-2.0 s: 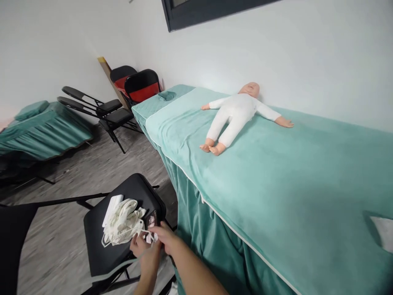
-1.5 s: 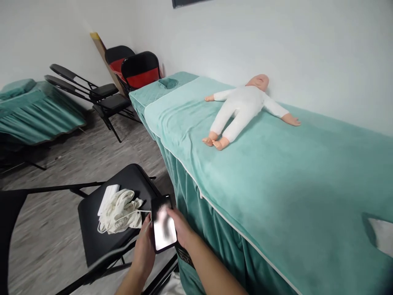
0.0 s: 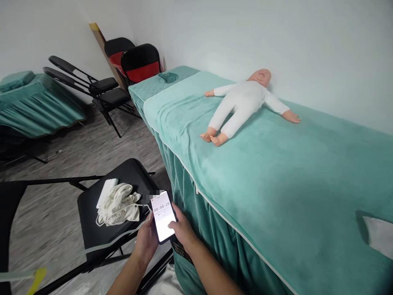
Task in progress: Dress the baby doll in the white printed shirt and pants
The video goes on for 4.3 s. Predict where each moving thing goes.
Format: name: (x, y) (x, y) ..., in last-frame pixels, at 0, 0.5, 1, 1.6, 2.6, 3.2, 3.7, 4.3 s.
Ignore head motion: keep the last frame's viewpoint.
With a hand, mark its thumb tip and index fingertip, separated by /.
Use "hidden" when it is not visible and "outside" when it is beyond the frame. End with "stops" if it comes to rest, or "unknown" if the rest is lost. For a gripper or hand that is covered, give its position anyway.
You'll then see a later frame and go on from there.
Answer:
right hand: (170, 226)/(169, 201) (170, 223)/(168, 201) (172, 216)/(172, 200) (172, 211)/(171, 204) (170, 211)/(171, 204) (171, 210)/(171, 205) (172, 210)/(172, 204) (169, 219)/(164, 207)

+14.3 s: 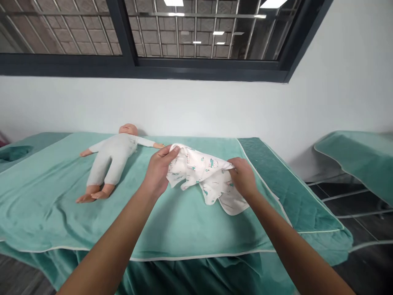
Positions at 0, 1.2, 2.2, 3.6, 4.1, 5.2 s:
white printed baby shirt: (200, 170) (152, 145) (143, 159) (180, 185) (180, 168) (187, 182)
white printed baby pants: (230, 197) (189, 199) hidden (252, 195) stops
left hand: (181, 146)/(182, 149) (112, 123)/(122, 124) (121, 129)/(130, 125) (167, 194)/(175, 186) (146, 149)/(154, 144) (176, 169)/(176, 164)
right hand: (230, 166)/(225, 164) (190, 196)/(194, 190) unknown

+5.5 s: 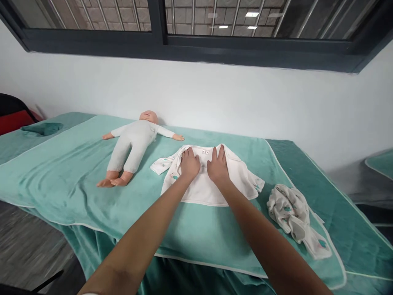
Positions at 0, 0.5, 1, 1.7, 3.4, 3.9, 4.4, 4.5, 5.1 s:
left hand: (196, 156)/(191, 148) (197, 151)/(192, 143) (198, 150)/(191, 146) (198, 154)/(197, 152) (156, 158)/(158, 153) (156, 157)/(157, 152) (158, 156)/(156, 152) (157, 156)/(156, 151) (169, 153)/(171, 152)
right hand: (210, 161)/(216, 148) (219, 156)/(221, 141) unknown

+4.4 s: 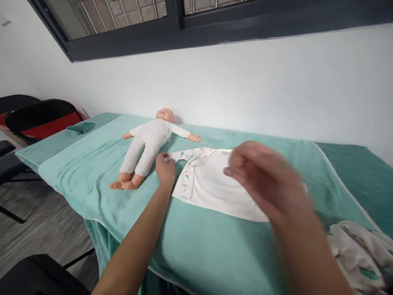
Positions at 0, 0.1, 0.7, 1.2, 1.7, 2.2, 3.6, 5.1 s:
white printed baby shirt: (218, 185) (225, 185) (226, 181) (228, 181) (230, 182) (230, 182) (228, 182) (224, 180)
left hand: (171, 159)/(169, 154) (169, 159)/(169, 154) (181, 158)/(184, 156) (196, 169)/(199, 171) (192, 166)/(194, 169) (189, 162)/(194, 163) (181, 185)/(182, 179) (268, 226)/(265, 200)

